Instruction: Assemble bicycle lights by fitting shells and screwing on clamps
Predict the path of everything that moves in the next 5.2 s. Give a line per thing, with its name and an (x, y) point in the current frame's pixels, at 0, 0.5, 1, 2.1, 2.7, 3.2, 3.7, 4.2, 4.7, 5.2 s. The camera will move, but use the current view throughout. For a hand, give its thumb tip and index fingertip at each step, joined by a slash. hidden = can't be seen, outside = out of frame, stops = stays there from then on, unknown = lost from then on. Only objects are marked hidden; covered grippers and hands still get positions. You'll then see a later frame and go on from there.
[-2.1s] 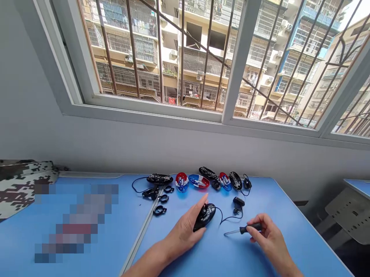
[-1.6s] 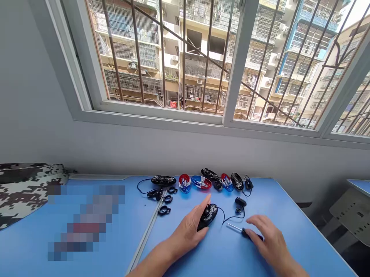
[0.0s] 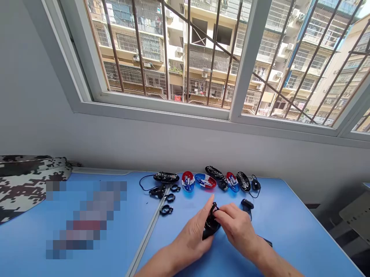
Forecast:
black oval bicycle light with cord: (211, 225) (212, 224) (212, 224) (212, 231) (213, 228) (211, 225) (214, 227) (213, 226) (215, 229) (236, 260)
black plastic ring clamp: (214, 209) (235, 191) (238, 193) hidden hidden hidden (234, 203) (259, 194) (252, 198) (175, 227)
left hand: (206, 237)/(213, 197) (206, 238)/(212, 197) (206, 236)/(212, 198) (208, 237)/(226, 212) (216, 229)/(226, 221) (213, 226)/(223, 216) (209, 237)/(217, 210) (208, 233)/(215, 212) (212, 241)/(219, 221) (234, 272)/(241, 238)
right hand: (220, 216)/(213, 218) (236, 189)/(236, 193) (237, 187)/(237, 193) (220, 218)/(223, 225) (217, 218)/(219, 225) (218, 218)/(220, 223) (234, 205)/(236, 210) (259, 198)/(262, 203) (251, 203)/(255, 210) (175, 239)/(180, 235)

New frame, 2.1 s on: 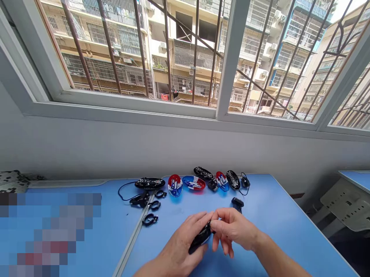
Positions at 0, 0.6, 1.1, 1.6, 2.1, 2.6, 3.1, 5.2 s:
black oval bicycle light with cord: (201, 237) (201, 233) (199, 230) (204, 232) (202, 231) (205, 234) (227, 262) hidden
black plastic ring clamp: hidden hidden hidden (222, 205) (248, 191) (241, 197) (160, 238) (146, 244)
left hand: (197, 243)/(214, 215) (204, 234)/(215, 225) (202, 231)/(212, 220) (198, 242)/(206, 213) (198, 239)/(204, 215) (202, 246)/(209, 224) (226, 274)/(232, 238) unknown
right hand: (208, 223)/(212, 228) (204, 223)/(208, 229) (206, 223)/(209, 227) (221, 208)/(225, 211) (248, 196)/(251, 201) (240, 202)/(244, 208) (160, 251)/(166, 246) (147, 259)/(153, 241)

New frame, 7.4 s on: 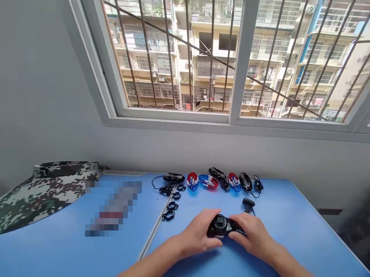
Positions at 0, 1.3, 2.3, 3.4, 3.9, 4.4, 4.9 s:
black oval bicycle light with cord: (223, 226) (220, 218) (217, 212) (221, 223) (221, 223) stops
black-handled screwdriver: hidden hidden (257, 241) (244, 200) (241, 200) (240, 201) (239, 202)
left hand: (219, 244)/(224, 215) (214, 224)/(223, 207) (214, 217)/(220, 203) (217, 231)/(224, 213) (216, 232)/(224, 212) (216, 233)/(225, 209) (216, 235)/(227, 211)
right hand: (232, 234)/(229, 221) (223, 255)/(222, 243) (261, 244)/(261, 246) (244, 201)/(245, 189) (241, 202)/(241, 191) (240, 204)/(239, 191) (240, 207)/(238, 192)

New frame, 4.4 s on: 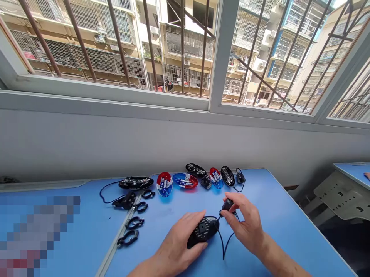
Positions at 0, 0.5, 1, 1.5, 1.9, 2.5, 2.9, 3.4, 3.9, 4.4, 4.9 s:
right hand: (226, 210)/(225, 195) (226, 213)/(225, 198) (225, 212)/(224, 199) (226, 213)/(223, 200) (226, 214)/(220, 200) (228, 205)/(226, 194) (228, 208)/(223, 197) (226, 211)/(222, 199) (228, 213)/(222, 203) stops

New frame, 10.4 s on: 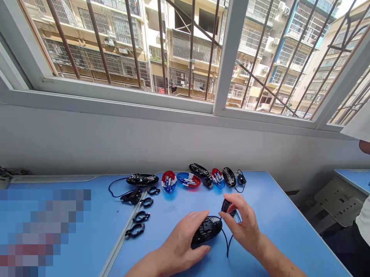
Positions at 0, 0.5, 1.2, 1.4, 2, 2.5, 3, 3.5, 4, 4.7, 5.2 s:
black oval bicycle light with cord: (207, 230) (207, 228) (207, 227) (206, 226) (209, 227) (211, 223) (209, 224) (210, 225) (208, 228) stops
black-handled screwdriver: (225, 207) (225, 206) (227, 205) (226, 204) (235, 199) (236, 192) (224, 206) (233, 196) (236, 197) (231, 199) (229, 202)
left hand: (200, 244)/(212, 213) (199, 239)/(210, 212) (201, 238)/(210, 215) (200, 238)/(210, 214) (199, 245)/(209, 216) (197, 232)/(208, 211) (202, 236)/(212, 211) (203, 233)/(210, 212) (198, 238)/(208, 217) stops
right hand: (225, 212)/(224, 197) (229, 210)/(225, 196) (231, 209)/(228, 195) (230, 209)/(228, 196) (237, 203)/(240, 188) (236, 194)/(240, 181) (225, 208)/(223, 196) (232, 200)/(233, 187) (236, 200)/(237, 187) (231, 203)/(232, 190) (229, 206)/(229, 192)

